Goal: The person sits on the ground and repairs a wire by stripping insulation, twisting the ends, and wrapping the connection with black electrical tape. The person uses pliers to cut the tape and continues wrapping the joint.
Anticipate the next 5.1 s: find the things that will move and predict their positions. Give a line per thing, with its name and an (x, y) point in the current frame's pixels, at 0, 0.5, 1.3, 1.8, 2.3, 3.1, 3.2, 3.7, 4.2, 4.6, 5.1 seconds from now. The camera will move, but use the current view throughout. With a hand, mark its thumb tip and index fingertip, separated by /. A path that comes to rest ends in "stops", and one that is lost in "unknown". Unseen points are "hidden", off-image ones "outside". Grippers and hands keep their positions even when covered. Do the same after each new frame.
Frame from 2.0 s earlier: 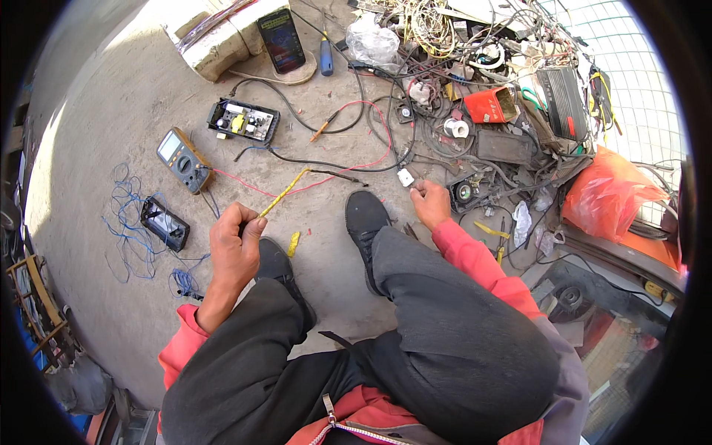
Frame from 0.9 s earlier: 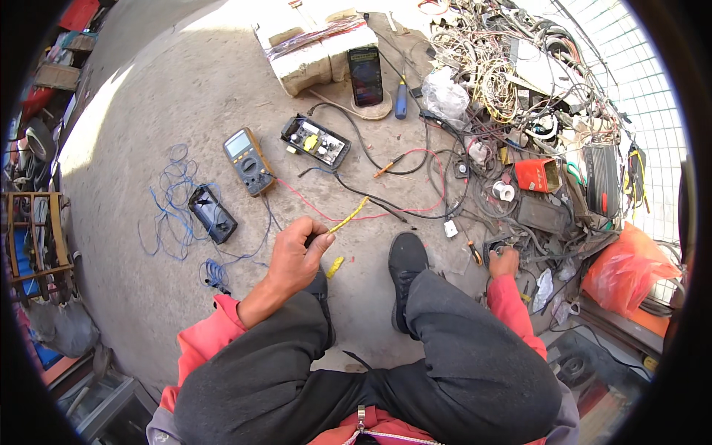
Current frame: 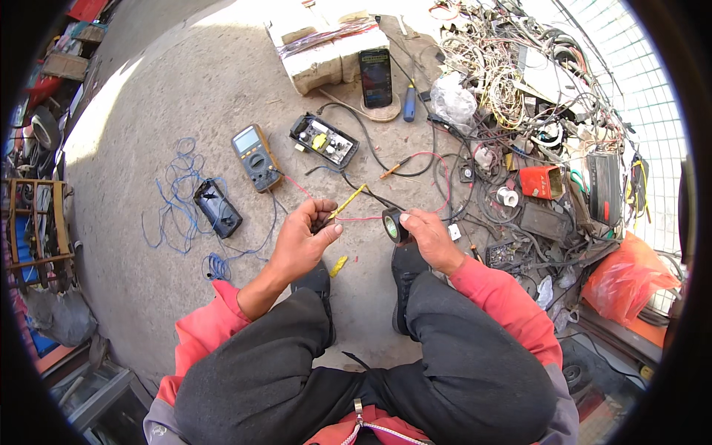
roll of black electrical tape: (394, 225) (366, 233) (358, 241) (356, 241) (357, 240) (360, 241) stops
left hand: (341, 228)/(335, 211) (350, 229)/(343, 215) (350, 235)/(346, 228) (345, 230)/(341, 228) (344, 230)/(341, 227) (345, 233)/(343, 230) stops
right hand: (405, 216)/(399, 231) (372, 231)/(369, 237) (363, 251)/(367, 245) (364, 252)/(365, 241) (369, 252)/(364, 239) (373, 254)/(365, 236) (373, 254)/(366, 236) (376, 253)/(368, 235) stops

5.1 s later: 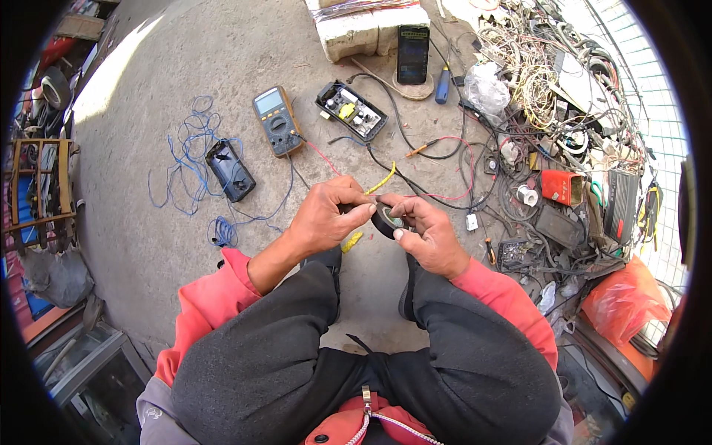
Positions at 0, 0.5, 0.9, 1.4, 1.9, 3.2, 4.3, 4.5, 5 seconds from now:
roll of black electrical tape: (386, 221) (386, 222) (386, 220) (386, 220) (385, 220) (395, 227) (399, 224) (402, 228) (385, 221)
left hand: (370, 211)/(369, 206) (368, 211)/(368, 208) (367, 211)/(369, 206) (364, 210)/(361, 208) (362, 209)/(359, 205) (366, 214)/(365, 210) (369, 215)/(366, 209) (366, 210)/(362, 202) (358, 200)/(362, 177)
right hand: (400, 236)/(392, 215) (397, 237)/(391, 217) (396, 235)/(391, 215) (391, 235)/(390, 213) (395, 234)/(394, 216) (395, 236)/(391, 207) (389, 223)/(387, 223) (395, 214)/(393, 219) (378, 200)/(372, 203)

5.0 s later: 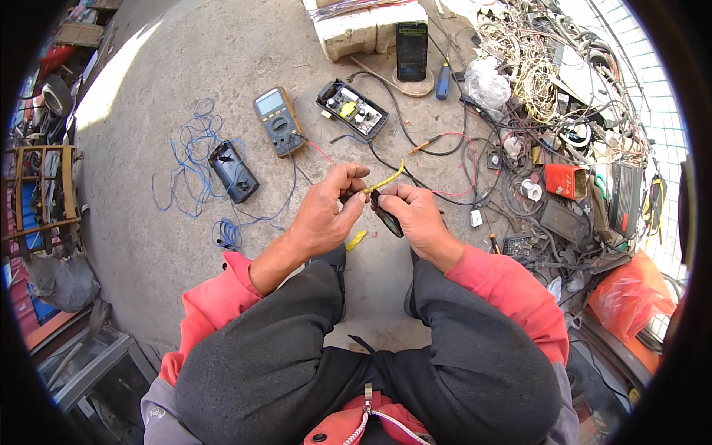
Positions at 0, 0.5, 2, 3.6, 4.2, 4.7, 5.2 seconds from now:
roll of black electrical tape: (388, 218) (384, 213) (390, 224) (388, 183) (386, 180) (379, 187) (377, 205)
black cable with yellow-taped section: (386, 181) (387, 182) (392, 182) (377, 204) (375, 202) (378, 199) (380, 197)
left hand: (360, 198)/(364, 175) (362, 196)/(363, 176) (368, 198)/(369, 198) (373, 207)/(367, 206) (373, 202)/(364, 208) (370, 196)/(363, 198) (368, 203)/(370, 194)
right hand: (380, 197)/(374, 201) (381, 191)/(373, 194) (384, 201)/(373, 206) (385, 213)/(387, 199) (380, 205)/(392, 193) (389, 197)/(394, 181) (388, 201)/(386, 193)

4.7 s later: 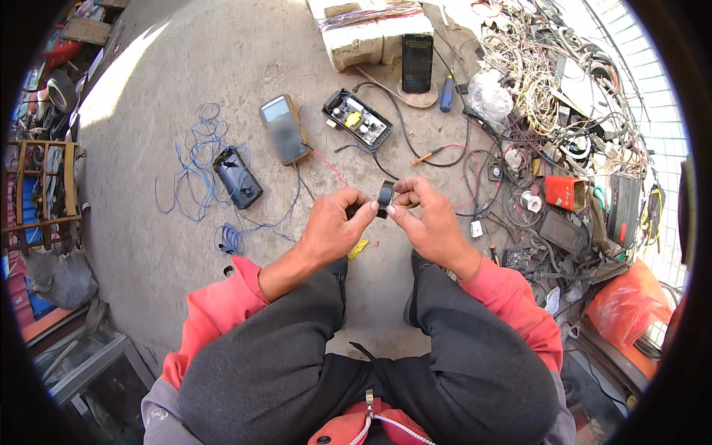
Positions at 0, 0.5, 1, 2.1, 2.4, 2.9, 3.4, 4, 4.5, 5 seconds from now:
roll of black electrical tape: (385, 197) (382, 214) (385, 227) (367, 204) (367, 198) (378, 202) (371, 211) (376, 234) (378, 236) (366, 203)
left hand: (375, 205)/(368, 207) (373, 213)/(376, 204) (371, 219)/(380, 203) (364, 199)/(367, 192) (365, 196)/(366, 196) (370, 209)/(380, 188) (378, 222)/(382, 205) (374, 216)/(376, 208) (372, 229)/(386, 212) (362, 197)/(364, 195)
right hand: (394, 208)/(399, 192) (393, 212)/(391, 203) (395, 210)/(393, 204) (394, 217)/(391, 211) (388, 220)/(389, 214) (390, 213)/(395, 210) (390, 212)/(399, 211) (386, 215)/(390, 210) stops

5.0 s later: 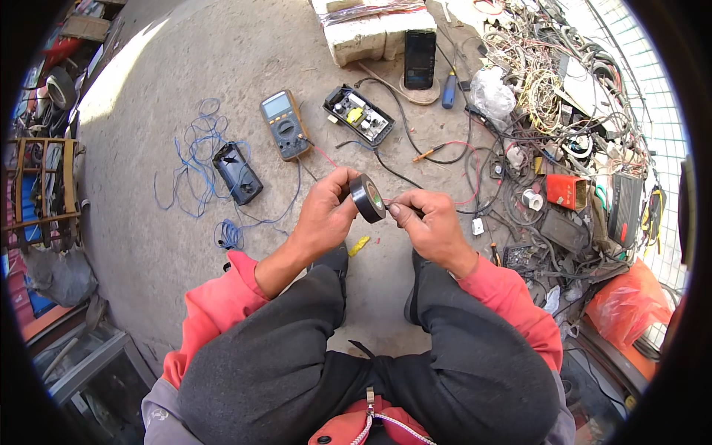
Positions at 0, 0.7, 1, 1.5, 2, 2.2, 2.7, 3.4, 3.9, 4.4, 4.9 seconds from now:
roll of black electrical tape: (367, 199) (368, 188) (376, 195) (376, 229) (377, 231) (375, 230) (377, 222) (364, 184) (376, 211) (377, 219) (376, 210)
black cable with yellow-taped section: (390, 207) (382, 208) (387, 204) (386, 201) (384, 204) (383, 202) (389, 200) (386, 205) (389, 199) (391, 200) (394, 193)
left hand: (363, 194)/(365, 191) (357, 188)/(360, 178) (381, 213)/(385, 190) (380, 216)/(376, 207) (376, 207)/(375, 206) (373, 205)/(377, 197) (374, 213)/(382, 202) (363, 181)/(365, 182) (375, 203)/(384, 181) (381, 223)/(385, 199) (380, 226)/(389, 186)
right hand: (393, 210)/(395, 210) (385, 211)/(392, 212) (390, 205)/(394, 208) (393, 201)/(398, 201) (386, 205)/(391, 205) (388, 202)/(394, 203) (392, 199)/(397, 203) (388, 206)/(392, 207) (392, 200)/(395, 203) (397, 196)/(400, 200) (398, 193)/(399, 197)

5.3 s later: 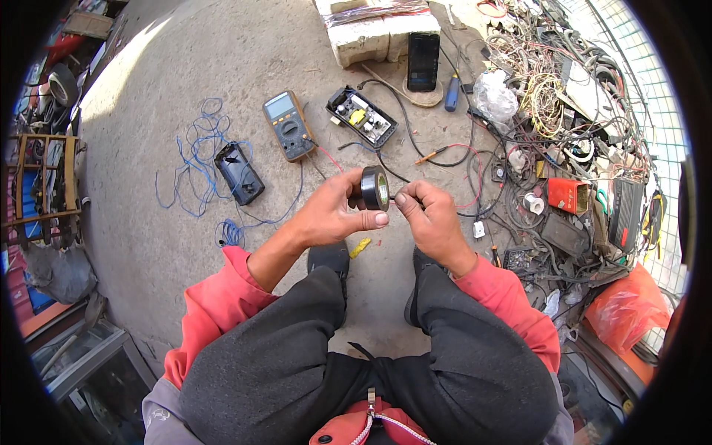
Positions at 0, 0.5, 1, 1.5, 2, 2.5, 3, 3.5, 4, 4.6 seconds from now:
roll of black electrical tape: (375, 188) (382, 192) (381, 195) (377, 232) (386, 182) (380, 191) (382, 213) (376, 221) (381, 220) (377, 227)
black cable with yellow-taped section: (395, 198) (392, 202) (393, 202) (389, 204) (395, 198) (390, 199) (391, 203) (390, 200) (381, 196) (375, 201)
left hand: (388, 224)/(384, 188) (380, 189)/(372, 176) (383, 215)/(388, 189) (384, 232)/(375, 213) (379, 208)/(384, 181) (375, 198)/(379, 183) (378, 212)/(381, 201) (371, 202)/(369, 199) stops
right hand: (399, 197)/(402, 199) (396, 202)/(401, 202) (397, 202)/(399, 204) (394, 202)/(398, 203) (394, 197)/(398, 201) (395, 197)/(399, 200) (394, 200)/(395, 205) (391, 209)/(392, 192) (389, 217)/(388, 201) (383, 218)/(382, 197)

